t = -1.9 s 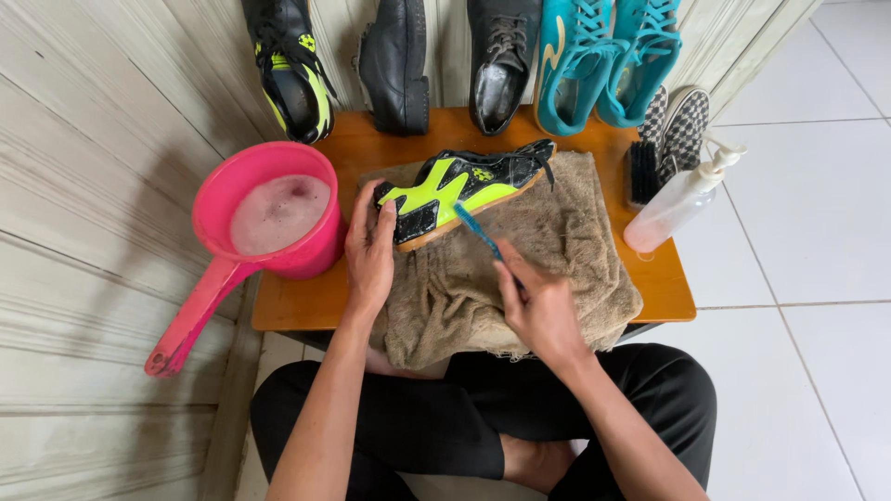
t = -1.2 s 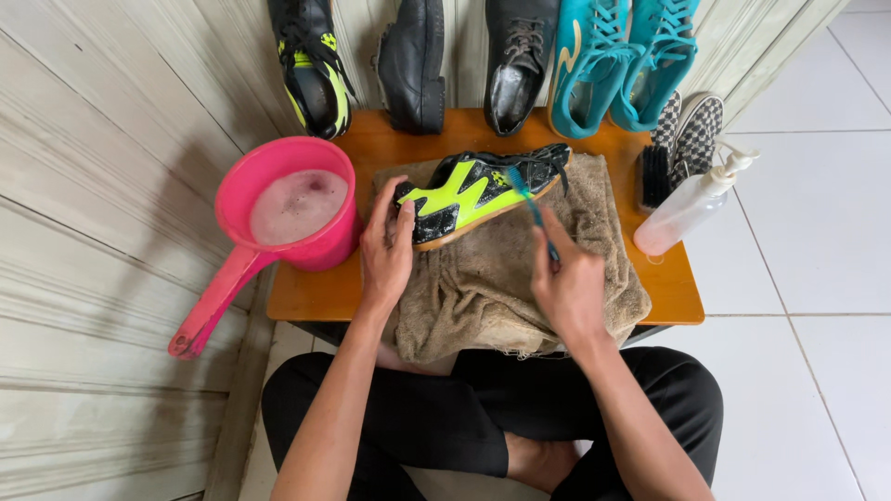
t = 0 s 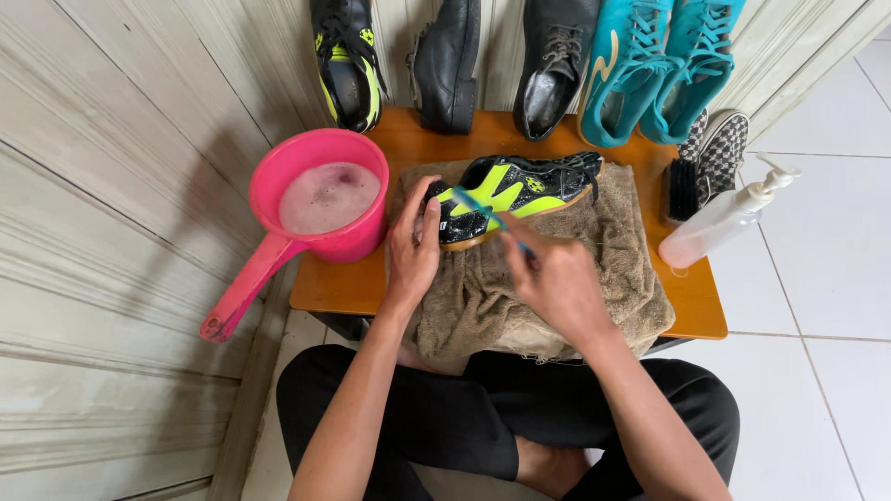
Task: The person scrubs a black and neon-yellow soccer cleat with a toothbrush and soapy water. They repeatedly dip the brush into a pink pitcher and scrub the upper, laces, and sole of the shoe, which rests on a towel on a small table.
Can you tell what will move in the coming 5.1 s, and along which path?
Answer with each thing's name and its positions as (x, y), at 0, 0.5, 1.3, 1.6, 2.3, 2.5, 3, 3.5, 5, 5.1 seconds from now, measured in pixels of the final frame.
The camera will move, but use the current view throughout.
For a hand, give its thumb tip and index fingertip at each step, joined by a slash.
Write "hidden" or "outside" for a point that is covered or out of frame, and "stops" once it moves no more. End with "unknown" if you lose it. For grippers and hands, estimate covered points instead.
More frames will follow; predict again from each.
black and neon-yellow soccer cleat: (510, 196) (511, 198) (530, 213) (531, 213) (533, 210) (520, 208) (503, 211) (498, 201) (502, 209) (502, 209)
blue toothbrush: (493, 218) (551, 213) (620, 241) (619, 238) (638, 236) (641, 232) (610, 236) (589, 238) (615, 224) (608, 230)
left hand: (432, 204)/(439, 178) (435, 208)/(440, 181) (459, 243)/(468, 213) (562, 226)/(558, 191) (548, 236)/(513, 231) (513, 224)/(507, 206) (490, 218)/(483, 203) (488, 178)/(475, 189) (489, 213)/(482, 198) (487, 209)/(483, 194)
right hand: (505, 241)/(496, 223) (558, 233)/(547, 215) (627, 261)/(624, 244) (622, 258)/(623, 239) (636, 254)/(637, 237) (642, 253)/(641, 230) (610, 255)/(607, 234) (592, 255)/(587, 235) (611, 241)/(608, 224) (607, 247)/(605, 229)

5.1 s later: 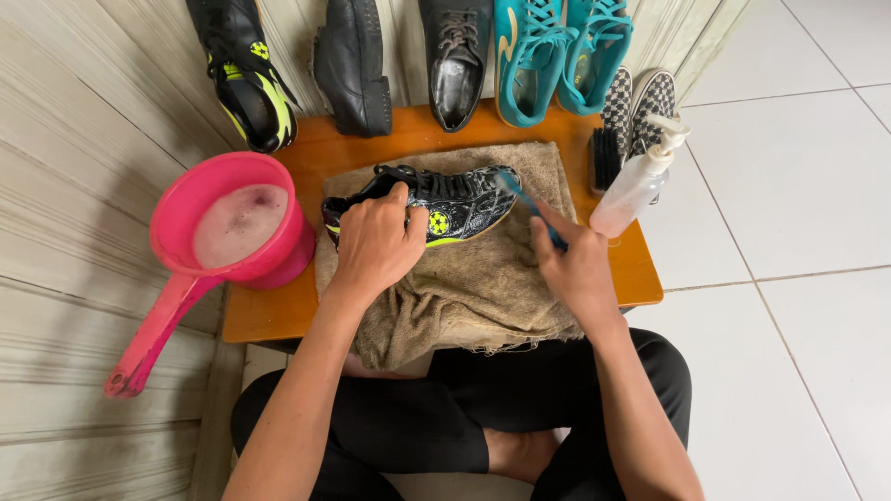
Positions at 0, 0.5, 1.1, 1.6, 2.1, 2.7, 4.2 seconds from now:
blue toothbrush: (533, 210) (515, 203) (533, 214) (490, 233) (480, 249) (503, 237) (516, 231)
left hand: (407, 209)/(405, 193) (418, 235)/(414, 225) (414, 228)/(413, 222) (418, 219)/(420, 211) (394, 238)/(389, 239) (378, 243)/(371, 247) (365, 243)/(365, 248)
right hand: (535, 228)/(531, 210) (512, 220)/(507, 199) (536, 236)/(534, 215) (492, 254)/(486, 234) (482, 266)/(475, 258) (507, 257)/(500, 238) (523, 254)/(514, 234)

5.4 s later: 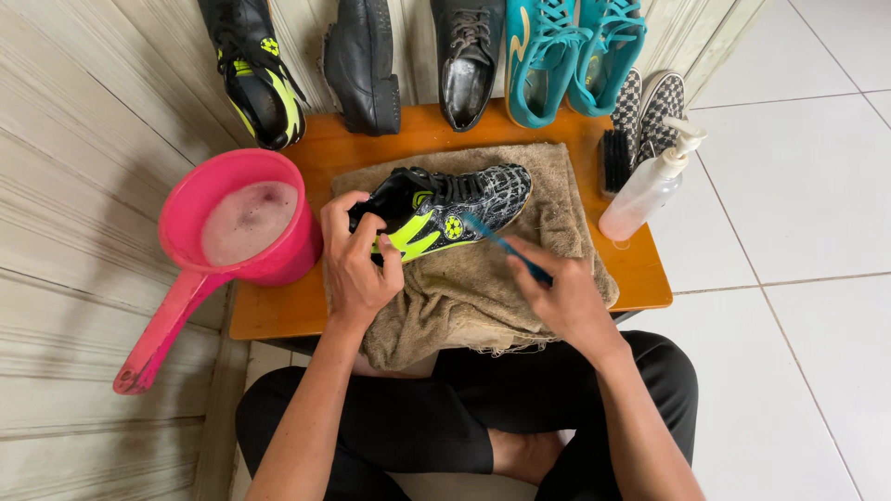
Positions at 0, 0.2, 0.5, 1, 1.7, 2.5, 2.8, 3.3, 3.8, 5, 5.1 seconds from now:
blue toothbrush: (507, 248) (526, 227) (524, 228) (521, 233) (515, 240) (517, 235) (508, 248) (511, 236) (492, 243) stops
left hand: (378, 241)/(379, 240) (378, 241)/(380, 241) (379, 240)/(380, 241) (378, 241)/(380, 240) (379, 240)/(381, 241) (379, 240)/(379, 240) (380, 239)/(380, 240) (381, 239)/(380, 239) (421, 227)/(409, 230) (401, 215)/(402, 216) (399, 211)/(397, 216)
right hand: (508, 265)/(497, 245) (536, 249)/(529, 232) (532, 251)/(525, 235) (529, 251)/(521, 233) (518, 255)/(509, 238) (520, 255)/(510, 239) (511, 259)/(499, 243) (516, 256)/(508, 239) (494, 264)/(486, 242) stops

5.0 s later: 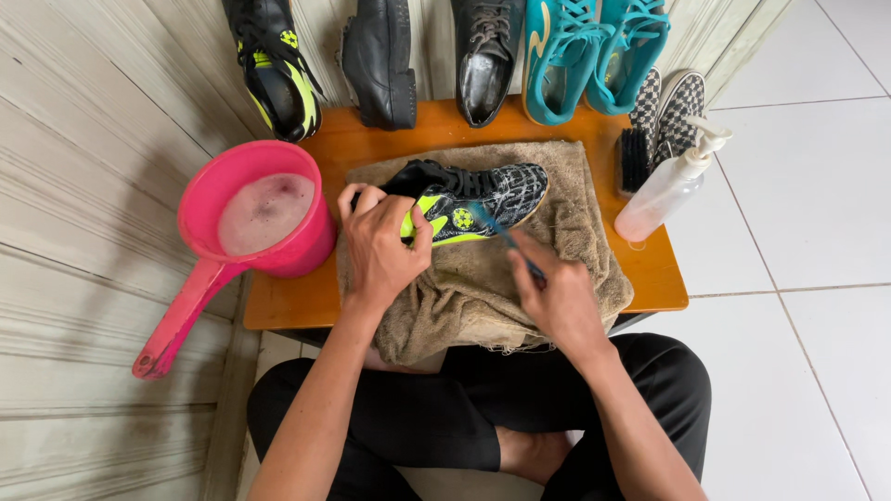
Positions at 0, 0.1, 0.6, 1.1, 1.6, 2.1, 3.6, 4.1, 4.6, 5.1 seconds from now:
blue toothbrush: (507, 241) (505, 241) (473, 244) (540, 226) (564, 216) (550, 201) (566, 211) (556, 213) (517, 232) (484, 235)
left hand: (415, 211)/(416, 213) (413, 207)/(411, 212) (408, 199)/(407, 211) (413, 222)/(413, 227) (417, 232)/(412, 232) (419, 233)/(412, 232) (407, 196)/(396, 202) stops
right hand: (507, 257)/(503, 242) (507, 262)/(501, 245) (485, 269)/(476, 247) (548, 250)/(543, 228) (565, 235)/(566, 215) (552, 223)/(551, 204) (565, 234)/(563, 210) (556, 236)/(554, 214) (517, 255)/(513, 235) (487, 260)/(482, 241)

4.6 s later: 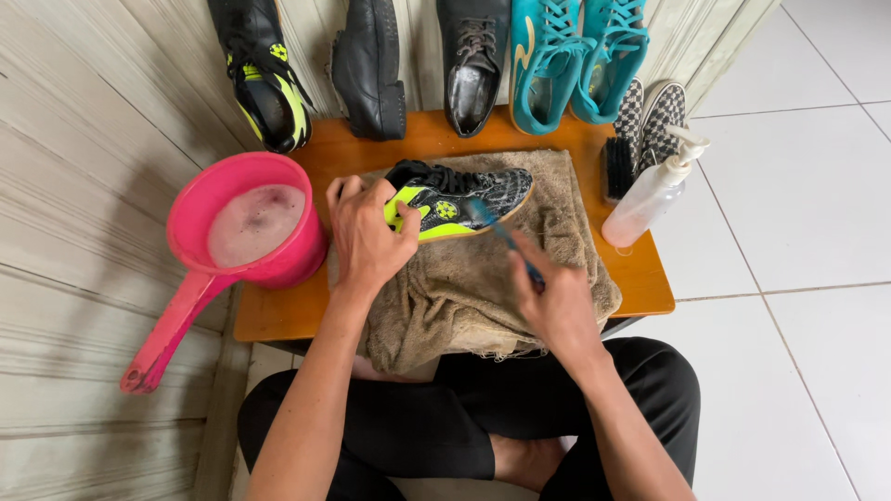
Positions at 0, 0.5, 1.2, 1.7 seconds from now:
blue toothbrush: (508, 241) (475, 244) (509, 249) (543, 228)
left hand: (400, 208)/(389, 212) (399, 206)/(393, 208) (409, 225)/(400, 229) (447, 226)/(428, 215)
right hand: (508, 263)/(504, 244) (479, 268)/(474, 250) (508, 271)/(506, 251) (540, 249)/(536, 226)

